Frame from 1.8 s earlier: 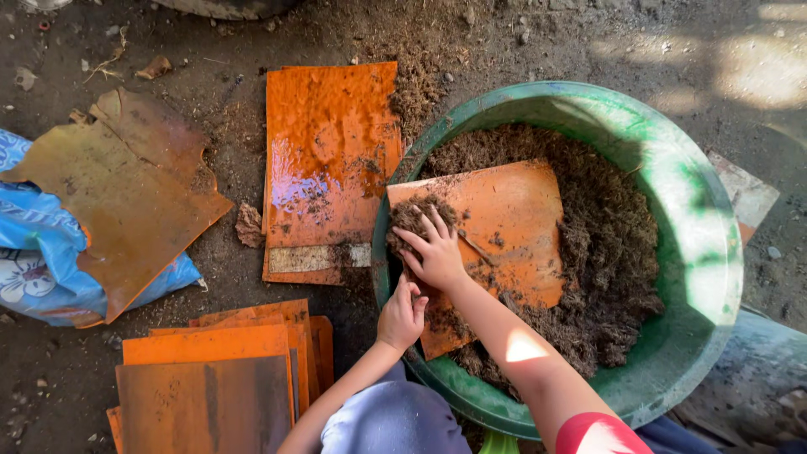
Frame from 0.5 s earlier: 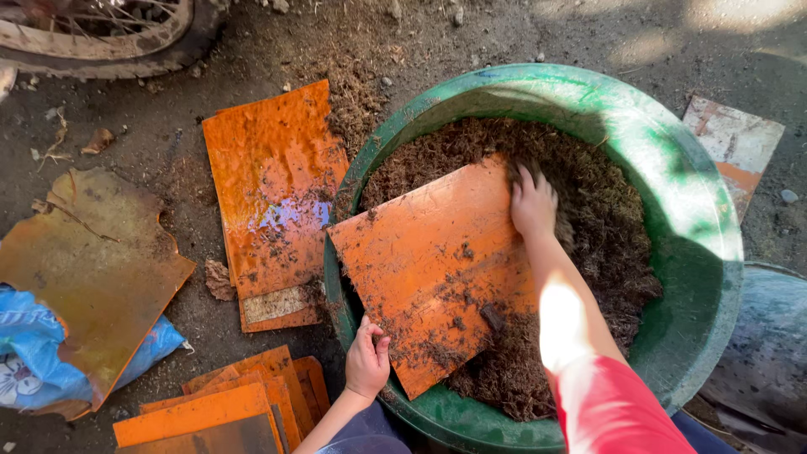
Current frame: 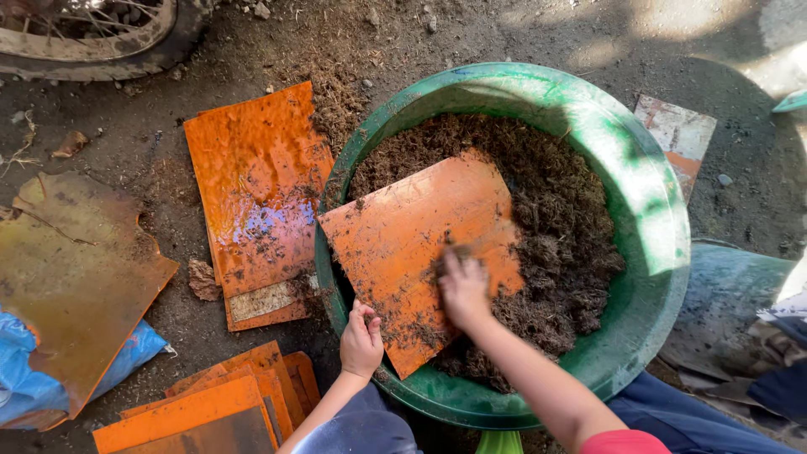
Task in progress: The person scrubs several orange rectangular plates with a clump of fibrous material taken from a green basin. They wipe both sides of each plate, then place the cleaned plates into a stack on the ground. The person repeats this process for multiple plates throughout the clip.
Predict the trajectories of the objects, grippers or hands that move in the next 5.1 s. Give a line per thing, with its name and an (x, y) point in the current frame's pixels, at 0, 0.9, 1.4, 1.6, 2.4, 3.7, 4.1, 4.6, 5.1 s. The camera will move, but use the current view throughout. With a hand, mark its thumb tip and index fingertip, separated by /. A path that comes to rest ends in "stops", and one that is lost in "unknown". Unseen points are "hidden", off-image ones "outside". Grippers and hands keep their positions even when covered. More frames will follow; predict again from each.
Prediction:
orange rectangular plate: (422, 256) (427, 254) (433, 245) (433, 225) (432, 216) (427, 220) (432, 216) (424, 224) (415, 239)
clump of brown fiber: (454, 261) (534, 261) (517, 316) (501, 298) (387, 244) (388, 256) (541, 208) (392, 196) (520, 204)
left hand: (375, 316)/(369, 312) (372, 318)/(359, 301) (365, 277)/(353, 259) (357, 245)/(349, 224) (347, 287)/(340, 264) (346, 285)/(350, 277) (344, 266)/(339, 258) (330, 207)/(328, 212) (338, 208)/(338, 221)
right hand: (447, 274)/(450, 247) (523, 262)/(526, 239) (502, 342)/(509, 291) (494, 312)/(500, 274) (376, 287)/(361, 261) (358, 276)/(355, 254) (517, 204)/(539, 187) (365, 220)/(362, 196) (507, 204)/(515, 185)

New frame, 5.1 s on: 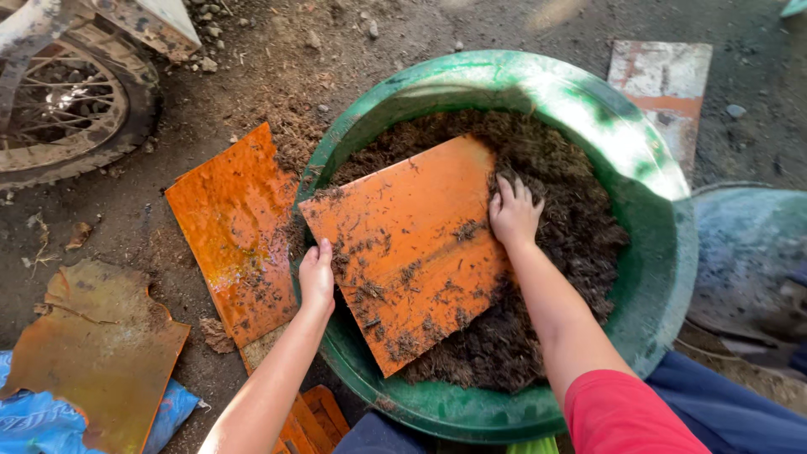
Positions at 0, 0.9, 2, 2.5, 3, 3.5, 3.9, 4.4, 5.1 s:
orange rectangular plate: (410, 250) (500, 133) (350, 250) (377, 272) (390, 269) (391, 260) (389, 264) (397, 262) (398, 264)
clump of brown fiber: (511, 189) hidden (527, 261) (360, 312) (485, 265) (379, 258) (469, 219) (335, 234) (475, 259)
left hand: (324, 239)/(331, 250) (413, 48)/(439, 41) (256, 285)/(259, 268) (294, 329)/(292, 313) (323, 328)/(319, 308) (320, 318)/(307, 298) (319, 322)/(312, 301) (322, 322)/(310, 304) (325, 321)/(315, 302)
right hand: (496, 192)/(501, 170) (487, 360)/(492, 290) (511, 280)/(524, 246) (350, 345)/(336, 319) (473, 273)/(482, 250) (377, 279)/(361, 252) (460, 231)/(462, 204) (331, 258)/(309, 237) (465, 269)/(474, 241)

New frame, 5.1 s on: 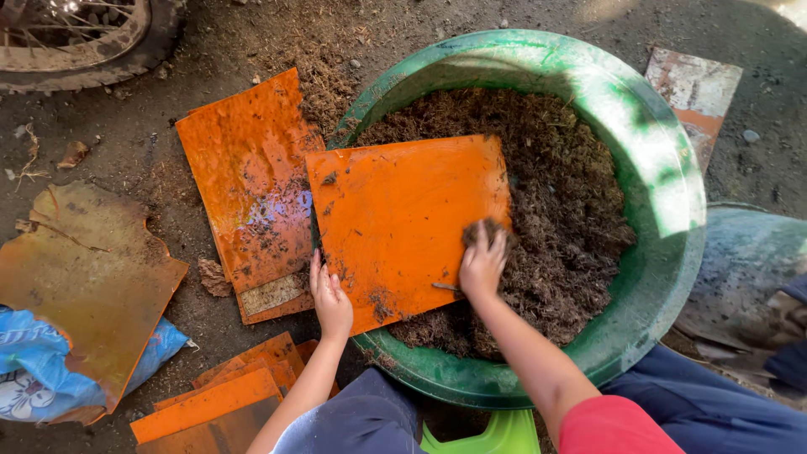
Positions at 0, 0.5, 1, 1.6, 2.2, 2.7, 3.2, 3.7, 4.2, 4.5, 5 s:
orange rectangular plate: (411, 230) (419, 222) (423, 222) (422, 223) (419, 225) (416, 223) (354, 234) (371, 228) (377, 236) (374, 239) (380, 244)
clump of brown fiber: (484, 236) (347, 200) (348, 157) (366, 173) (446, 232) (477, 280) (365, 278) (394, 256) (457, 236) (491, 225) (543, 209)
left hand: (333, 274)/(324, 255) (337, 267)/(328, 247) (341, 268)/(334, 251) (340, 267)/(339, 249) (332, 270)/(342, 246) (340, 262)/(333, 244) (270, 281)/(266, 280) (278, 280)/(271, 281) (276, 284)/(275, 287) (273, 288)/(274, 293) (277, 288)/(276, 293)
right hand: (473, 244)/(485, 219) (349, 224)/(330, 197) (340, 173)/(333, 155) (357, 183)/(357, 151) (435, 237)/(433, 218) (471, 280)/(458, 268) (360, 300)/(347, 279) (370, 274)/(370, 247) (542, 176)/(585, 143) (538, 184)/(572, 144) (515, 221)/(535, 187)

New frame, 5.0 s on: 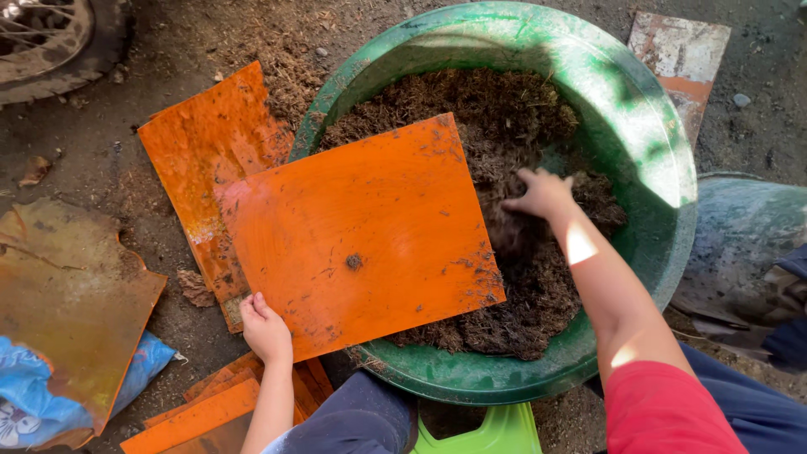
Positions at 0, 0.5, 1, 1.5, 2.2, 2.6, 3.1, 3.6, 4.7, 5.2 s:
orange rectangular plate: (363, 240) (368, 227) (376, 235) (373, 240) (377, 240) (388, 238) (386, 234) (384, 230) (396, 227) (401, 226)
clump of brown fiber: (530, 192) (527, 205) (391, 214) (470, 130) (454, 121) (346, 143) (404, 178) (506, 228) (531, 168) (544, 217)
left hand: (258, 294)/(259, 299) (264, 283)/(263, 284) (289, 279)/(284, 280) (295, 288)/(288, 289) (298, 281)/(293, 281) (301, 280)/(296, 280) (301, 273)/(299, 275) (300, 271)/(300, 274) (300, 274)/(298, 276) (306, 265)/(305, 267)
right hand: (501, 206)/(520, 169) (507, 221)/(529, 187) (372, 224)/(374, 190) (458, 125)/(466, 116) (431, 120)/(431, 119) (343, 157)/(341, 146) (394, 182)/(392, 166) (482, 235)/(486, 215) (521, 202)/(520, 171) (526, 241)/(535, 205)

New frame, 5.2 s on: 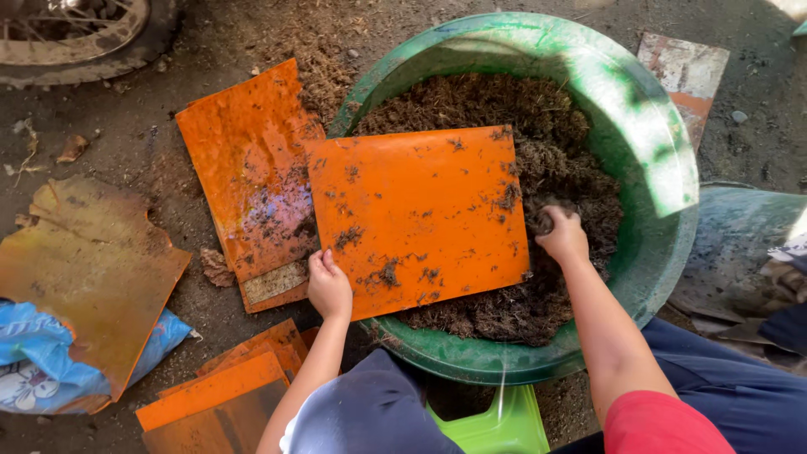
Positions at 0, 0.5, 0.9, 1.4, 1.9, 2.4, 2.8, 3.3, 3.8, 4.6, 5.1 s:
orange rectangular plate: (419, 219) (415, 219) (416, 219) (415, 220) (411, 223) (416, 219) (417, 221) (416, 217) (410, 217) (388, 139) (309, 152)
clump of brown fiber: (552, 219) (392, 194) (374, 266) (388, 254) (507, 167) (380, 242) (460, 166) (347, 259) (525, 227) hidden hidden
left hand: (327, 251)/(325, 253) (326, 249)/(326, 248) (321, 255)/(330, 252) (326, 255)/(328, 249) (319, 260)/(319, 257) (320, 252)/(324, 250) (321, 253)/(320, 247) (320, 256)/(321, 247) (325, 246)/(325, 248) (286, 111)/(276, 119) unknown
right hand: (535, 242)/(544, 208) (373, 208)/(385, 172) (373, 295)/(359, 271) (369, 274)/(372, 242) (490, 171)/(507, 152) (359, 256)/(362, 226) (437, 169)/(462, 146) (341, 280)/(334, 253) (507, 219)/(526, 208) (565, 166)/(565, 136) (531, 172)/(532, 135)

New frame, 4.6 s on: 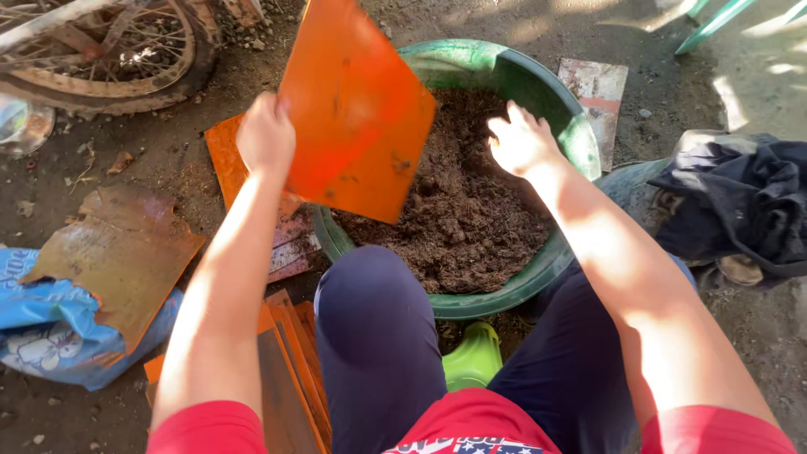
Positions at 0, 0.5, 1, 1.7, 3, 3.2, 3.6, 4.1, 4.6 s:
orange rectangular plate: (353, 113) (297, 118) (233, 122) (241, 448) (220, 384) stops
orange rectangular plate: (230, 158) (230, 158) (230, 158) (230, 158) (262, 166) (264, 165) (254, 165) (163, 128) (187, 112)
right hand: (494, 143)/(494, 124) (463, 142)/(465, 119) (474, 142)/(474, 118) (481, 155)/(484, 128) (449, 263)/(451, 243) (449, 264)/(452, 245) (437, 251)/(446, 227) (445, 222)/(450, 201) (434, 295)/(421, 253)

